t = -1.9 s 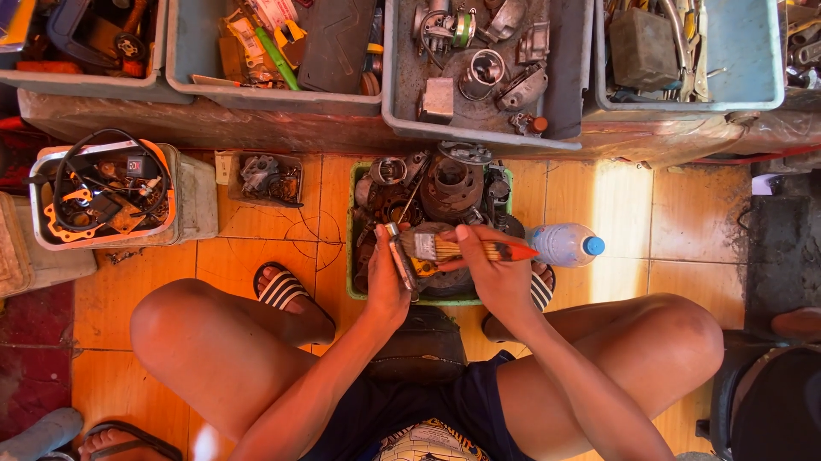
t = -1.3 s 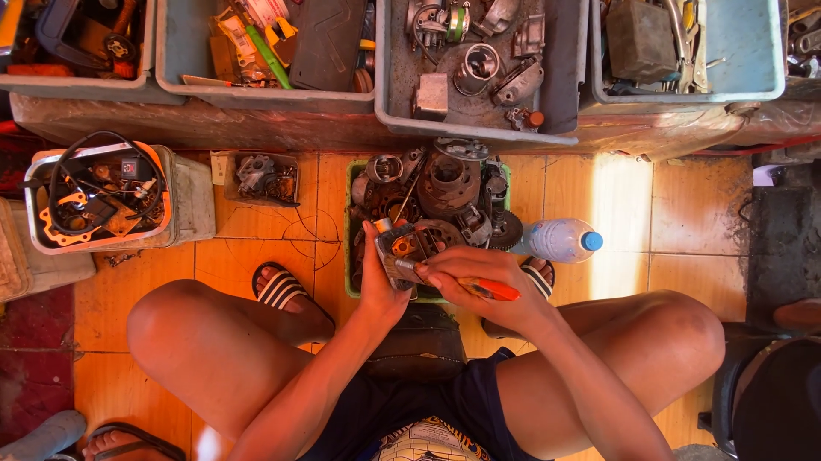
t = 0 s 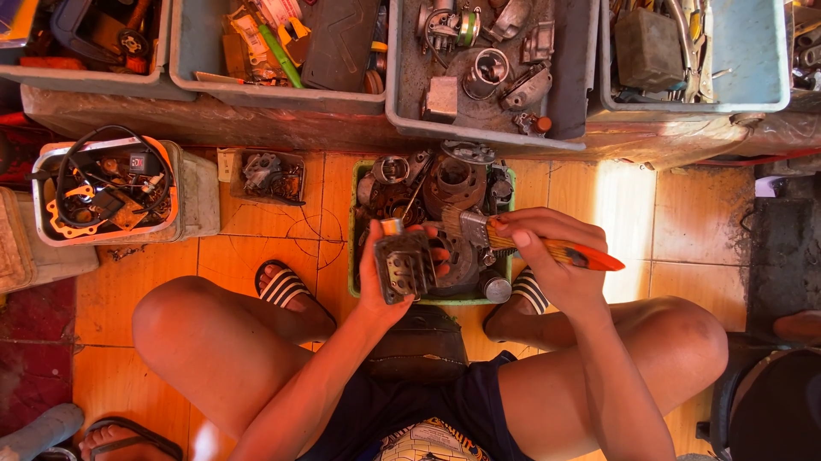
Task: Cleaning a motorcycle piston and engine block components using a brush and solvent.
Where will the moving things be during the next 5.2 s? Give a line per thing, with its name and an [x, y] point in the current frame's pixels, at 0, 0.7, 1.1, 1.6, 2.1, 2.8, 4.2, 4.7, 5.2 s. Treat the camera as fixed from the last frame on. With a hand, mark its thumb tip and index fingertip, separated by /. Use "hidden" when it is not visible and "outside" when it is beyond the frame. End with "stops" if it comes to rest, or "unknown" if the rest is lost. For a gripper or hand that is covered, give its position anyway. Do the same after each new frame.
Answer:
paintbrush with red-tipped wooden handle: [534, 243] [500, 276] [512, 268] [502, 267] [519, 252] [498, 256] [520, 256] [513, 260] [508, 261]
square metal engine cover with short pipe: [404, 264] [425, 291] [426, 292] [417, 292] [419, 285] [414, 283] [405, 289] stops
left hand: [374, 225]/[418, 224] [414, 239]/[455, 253] [418, 236]/[465, 255] [402, 236]/[444, 246] [418, 226]/[463, 231] [396, 236]/[433, 238] [384, 228]/[398, 271] [392, 231]/[415, 260] [401, 230]/[435, 249]
right hand: [515, 232]/[503, 236] [479, 288]/[469, 289] [490, 277]/[481, 284] [482, 261]/[481, 290] [506, 236]/[497, 262] [488, 242]/[472, 269] [523, 227]/[503, 255] [510, 234]/[493, 264] [507, 235]/[489, 265]

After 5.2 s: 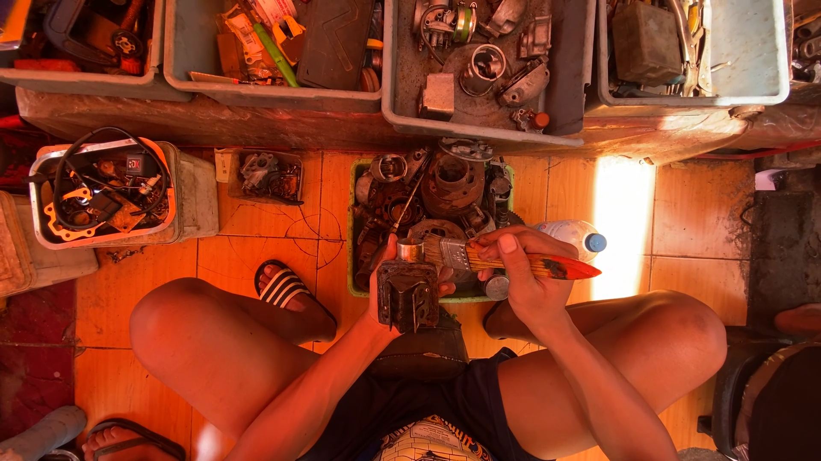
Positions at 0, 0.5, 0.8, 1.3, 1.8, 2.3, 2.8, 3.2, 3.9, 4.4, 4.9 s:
paintbrush with red-tipped wooden handle: [505, 259] [503, 260] [490, 264] [491, 226] [489, 203] [475, 192] [472, 196] [472, 212] [467, 226] [464, 236] [474, 230]
square metal engine cover with short pipe: [408, 292] [411, 291] [426, 298] [432, 281] [424, 251] [419, 230] [410, 226] [408, 229] [409, 227] [404, 218] [411, 227]
left hand: [398, 228]/[432, 248] [403, 233]/[450, 241] [412, 238]/[450, 245] [410, 226]/[435, 229] [390, 204]/[426, 213] [385, 192]/[417, 202] [374, 197]/[408, 210] [368, 201]/[402, 212] [367, 203]/[402, 216] [359, 209]/[391, 211] [372, 209]/[401, 212]
right hand: [504, 233]/[486, 263] [498, 233]/[483, 261] [484, 239]/[473, 266] [477, 197]/[465, 223] [479, 174]/[466, 203] [476, 161]/[465, 190] [466, 167]/[455, 194] [458, 184]/[464, 217] [452, 201]/[457, 229] [432, 221]/[434, 226] [441, 208]/[442, 212]

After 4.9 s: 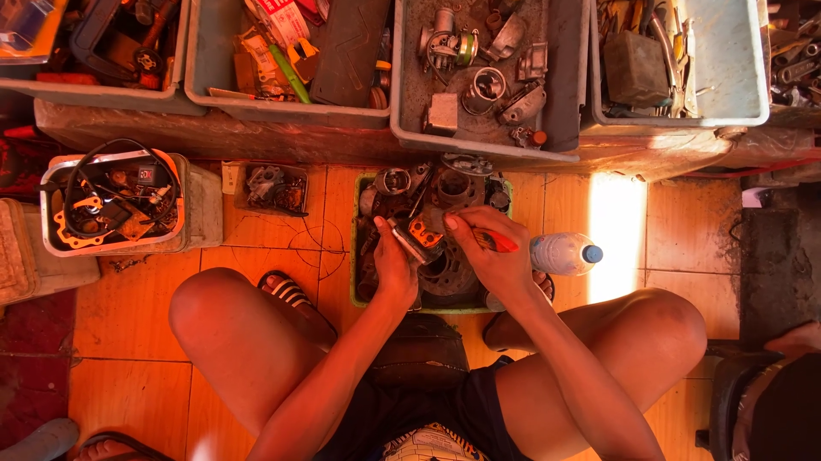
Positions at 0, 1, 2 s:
paintbrush with red-tipped wooden handle: [480, 237] [475, 226] [481, 213]
square metal engine cover with short pipe: [416, 237] [429, 250] [430, 260]
left hand: [379, 218]/[406, 222] [400, 223]/[412, 218] [393, 226]/[426, 228]
right hand: [449, 216]/[450, 220] [449, 209]/[452, 220] [473, 190]/[471, 213]

